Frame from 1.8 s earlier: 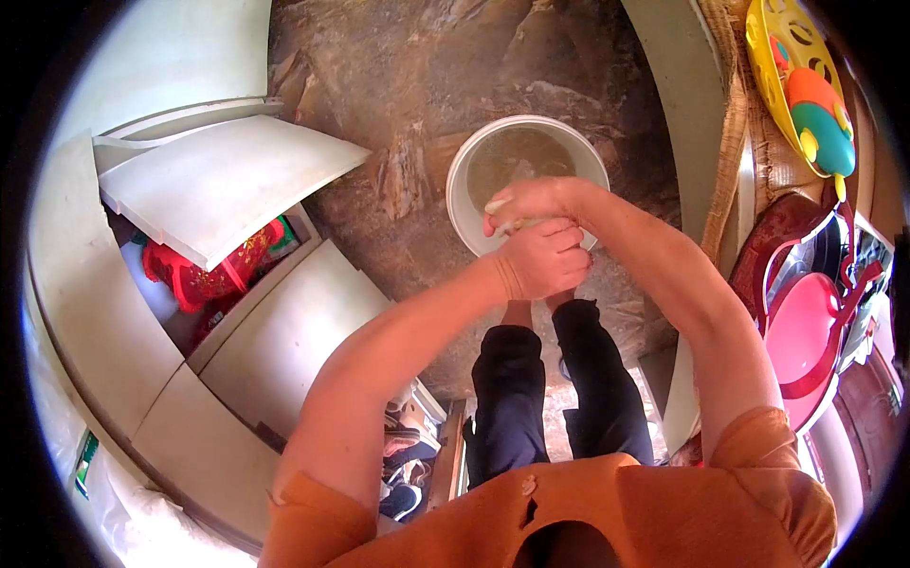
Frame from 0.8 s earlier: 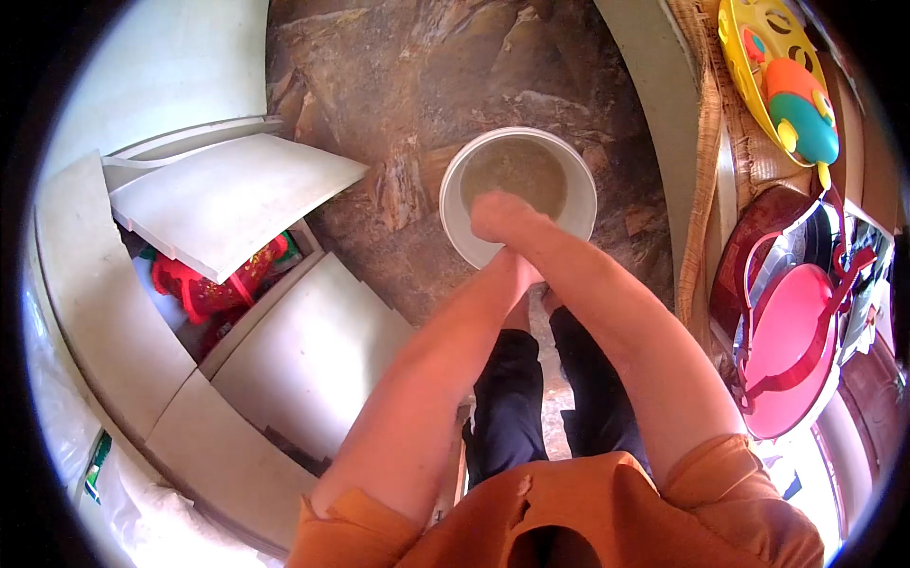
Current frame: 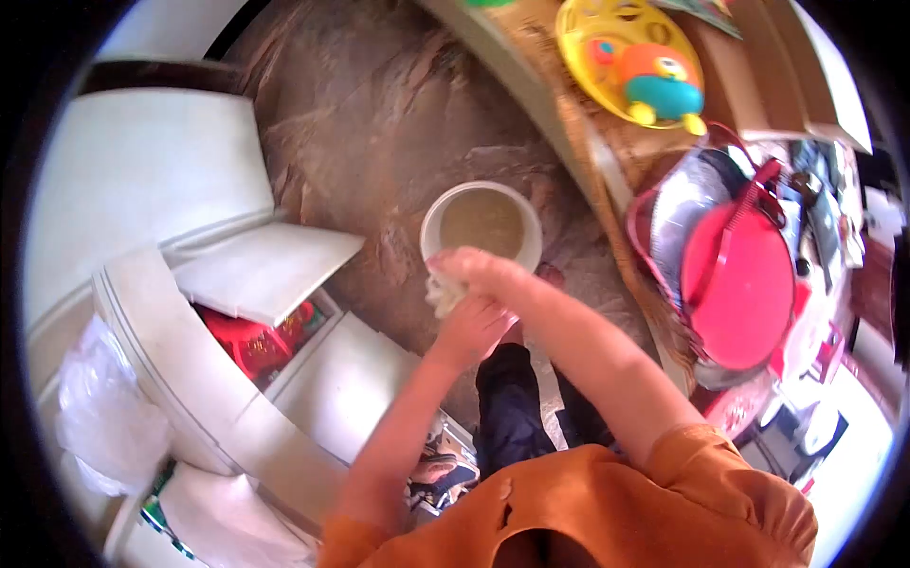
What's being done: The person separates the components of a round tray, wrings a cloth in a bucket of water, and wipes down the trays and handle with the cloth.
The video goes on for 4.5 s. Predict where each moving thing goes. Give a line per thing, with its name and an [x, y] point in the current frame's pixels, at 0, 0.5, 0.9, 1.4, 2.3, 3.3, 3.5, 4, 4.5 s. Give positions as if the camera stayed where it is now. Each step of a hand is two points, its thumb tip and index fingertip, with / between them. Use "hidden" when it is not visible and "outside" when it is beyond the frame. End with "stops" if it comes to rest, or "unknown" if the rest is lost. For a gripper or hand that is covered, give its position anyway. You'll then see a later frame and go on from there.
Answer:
cream cleaning cloth: [445, 293] [525, 454] [730, 468] [780, 449] [781, 396] hidden hidden hidden hidden
round red tray with handles and black underside: [738, 287] [738, 287] [738, 287] [738, 287] [767, 291] hidden hidden hidden hidden
left hand: [509, 329]/[514, 312] [453, 389]/[473, 370] [727, 487]/[714, 471] [790, 415]/[788, 407] [756, 361]/[790, 341] unknown
right hand: [461, 285]/[430, 268] [620, 460]/[583, 428] [781, 424]/[788, 399] [791, 453]/[786, 436] [800, 399]/[789, 383] unknown

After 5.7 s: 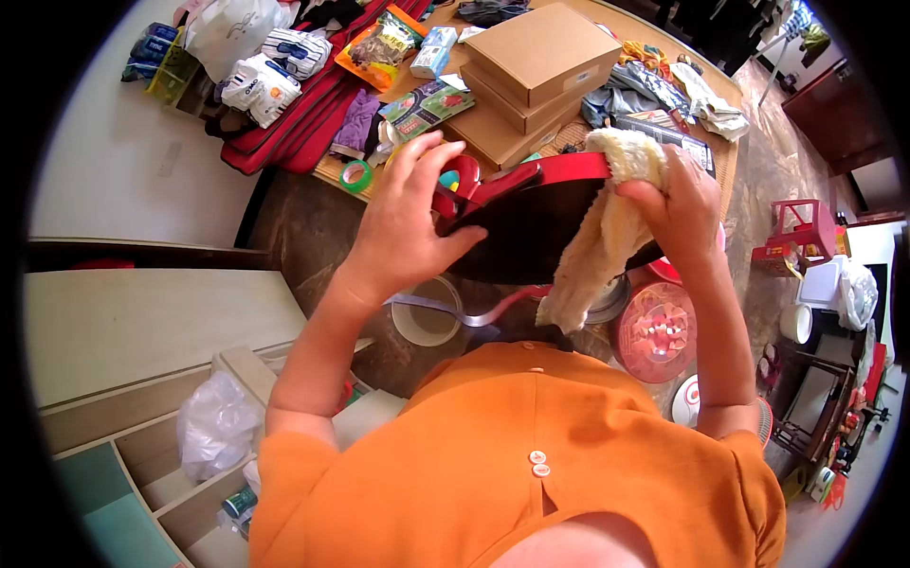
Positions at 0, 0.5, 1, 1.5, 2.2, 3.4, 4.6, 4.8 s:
cream cleaning cloth: [604, 220] [594, 202] [584, 230] [586, 227] [618, 225] [505, 163] [687, 78] [537, 127]
round red tray with handles and black underside: [540, 220] [519, 209] [535, 212] [490, 203] [516, 211] [473, 210] [504, 197] [498, 196]
left hand: [475, 230]/[463, 148] [461, 210]/[477, 151] [498, 250]/[505, 215] [462, 203]/[414, 147] [467, 210]/[451, 189] [466, 212]/[453, 189] [417, 175]/[424, 168] [412, 174]/[421, 166]
right hand: [608, 187]/[647, 154] [596, 226]/[619, 172] [589, 204]/[624, 182] [576, 223]/[619, 191] [675, 211]/[641, 193] [495, 186]/[509, 147] unknown

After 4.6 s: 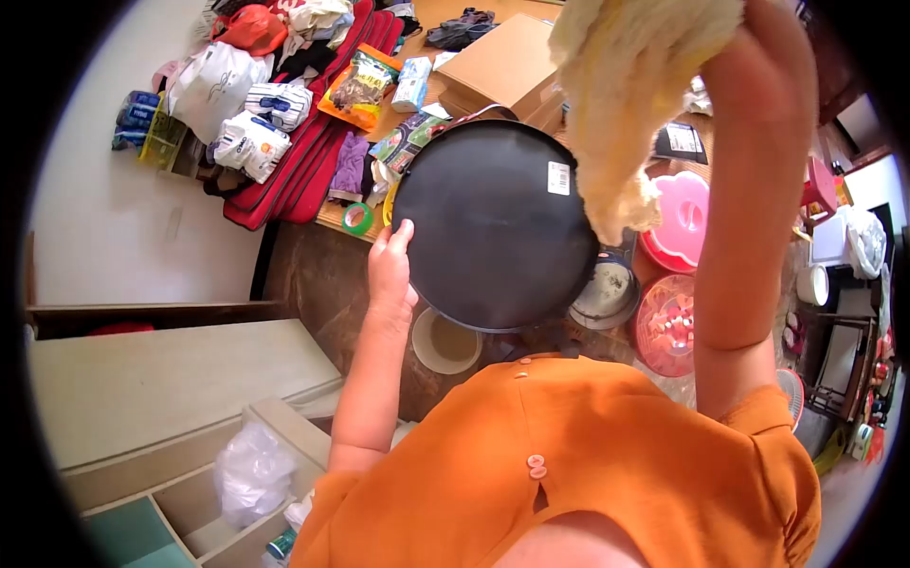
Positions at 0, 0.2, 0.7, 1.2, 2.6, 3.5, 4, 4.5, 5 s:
cream cleaning cloth: [633, 85] [508, 159] [501, 164] [472, 223] [550, 124] [569, 136] [551, 140] [566, 169] [545, 231]
round red tray with handles and black underside: [495, 226] [487, 227] [510, 230] [479, 212] [453, 202] [466, 172] [462, 178] [469, 177] [470, 196]
left hand: [408, 220]/[415, 210] [402, 221]/[411, 210] [392, 216]/[416, 213] [358, 218]/[391, 211] [341, 245]/[366, 224] [343, 242]/[373, 214] [464, 252]/[467, 209] [453, 241]/[437, 218] [453, 246]/[439, 229]

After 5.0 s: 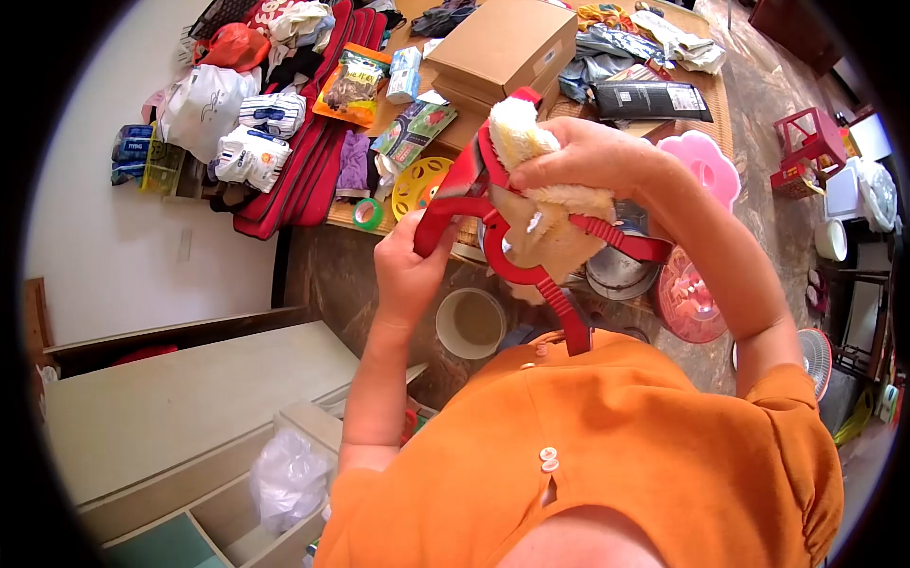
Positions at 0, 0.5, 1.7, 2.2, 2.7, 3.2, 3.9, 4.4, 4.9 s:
cream cleaning cloth: [547, 199] [588, 204] [483, 174] [491, 164] [519, 180] [502, 176] [619, 143] [486, 146] [580, 134]
round red tray with handles and black underside: [466, 173] [423, 185] [424, 204] [424, 141] [398, 138] [392, 129] [372, 163] [409, 154] [407, 162]
left hand: [456, 226]/[440, 210] [397, 220]/[386, 211] [438, 210]/[419, 201] [436, 187]/[418, 186] [410, 179]/[394, 178] [410, 158]/[391, 154] [362, 189]/[349, 181] [401, 199]/[386, 193] [376, 193]/[360, 174]
right hand: [512, 185]/[512, 177] [608, 231]/[590, 202] [525, 214]/[514, 167] [488, 208]/[495, 167] [521, 190]/[503, 180] [516, 212]/[531, 145] [643, 147]/[622, 124] [503, 145]/[515, 104] [583, 147]/[578, 115]

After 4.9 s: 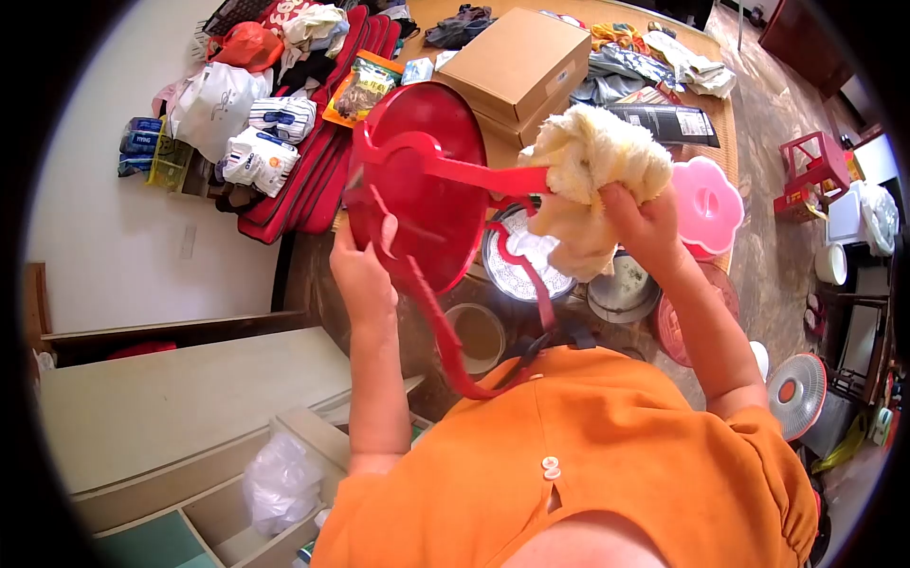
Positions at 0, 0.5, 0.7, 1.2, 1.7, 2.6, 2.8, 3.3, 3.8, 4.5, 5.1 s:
cream cleaning cloth: [594, 177] [553, 204] [556, 198] [571, 165] [578, 149] [506, 86] [511, 171] [369, 144] [490, 167] [539, 35] [431, 238]
round red tray with handles and black underside: [419, 189] [424, 196] [423, 197] [423, 216] [427, 214] [452, 199] [440, 194] [452, 176] [435, 189] [444, 202] [437, 209]
left hand: [387, 220]/[372, 199] [368, 212]/[360, 190] [363, 216]/[356, 192] [357, 228]/[361, 213] [350, 233]/[358, 218] [391, 221]/[389, 197] [387, 233]/[381, 200] [342, 213]/[361, 178] [345, 239]/[359, 201] [362, 240]/[375, 210] [354, 262]/[376, 230]
right hand: [596, 191]/[594, 157] [541, 234]/[547, 170] [542, 217]/[554, 154] [573, 152]/[583, 129] [610, 99]/[593, 93] [583, 23]/[523, 29] [497, 113]/[528, 75] [382, 183]/[353, 143] [466, 99]/[452, 75] outside/[470, 5] [441, 154]/[460, 124]

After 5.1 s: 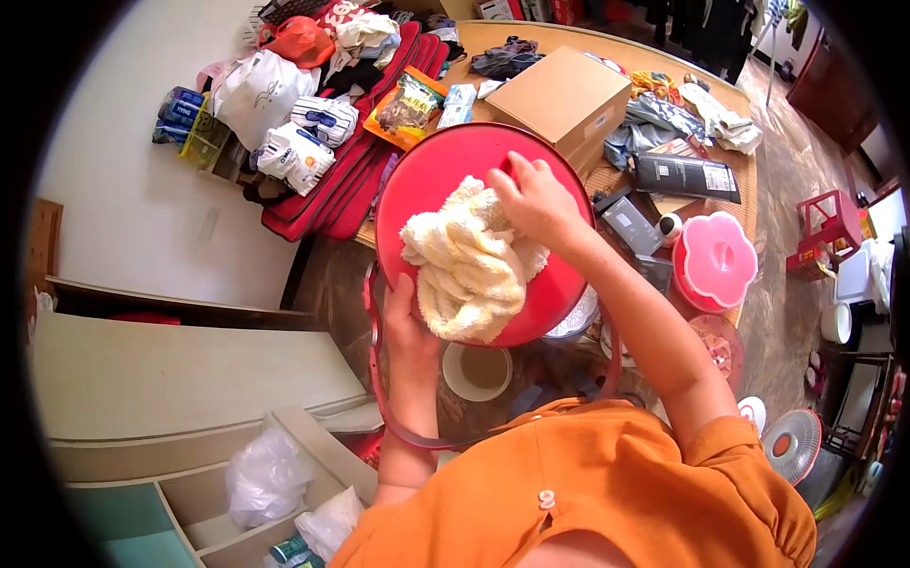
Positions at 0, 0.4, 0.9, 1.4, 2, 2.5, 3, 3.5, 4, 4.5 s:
cream cleaning cloth: [472, 260] [477, 256] [477, 257] [481, 255] [488, 229] [445, 231] [531, 216] [454, 259] [579, 159] [469, 294]
round red tray with handles and black underside: [483, 233] [484, 233] [481, 235] [485, 234] [485, 234] [485, 228] [456, 228] [464, 216] [460, 224] [472, 213]
left hand: [397, 271]/[421, 244] [409, 270]/[419, 240] [407, 270]/[417, 238] [411, 267]/[419, 238] [408, 261]/[422, 234] [386, 249]/[412, 222] [374, 255]/[401, 226] [372, 232]/[402, 209] [367, 251]/[391, 224] [381, 241]/[413, 217]
right hand: [495, 181]/[513, 156] [515, 171]/[514, 141] [513, 168]/[509, 145] [518, 168]/[511, 148] [482, 254]/[477, 205] [434, 272]/[415, 237] [545, 210]/[537, 177] [463, 289]/[443, 261] [594, 148]/[599, 118] [467, 325]/[450, 296]

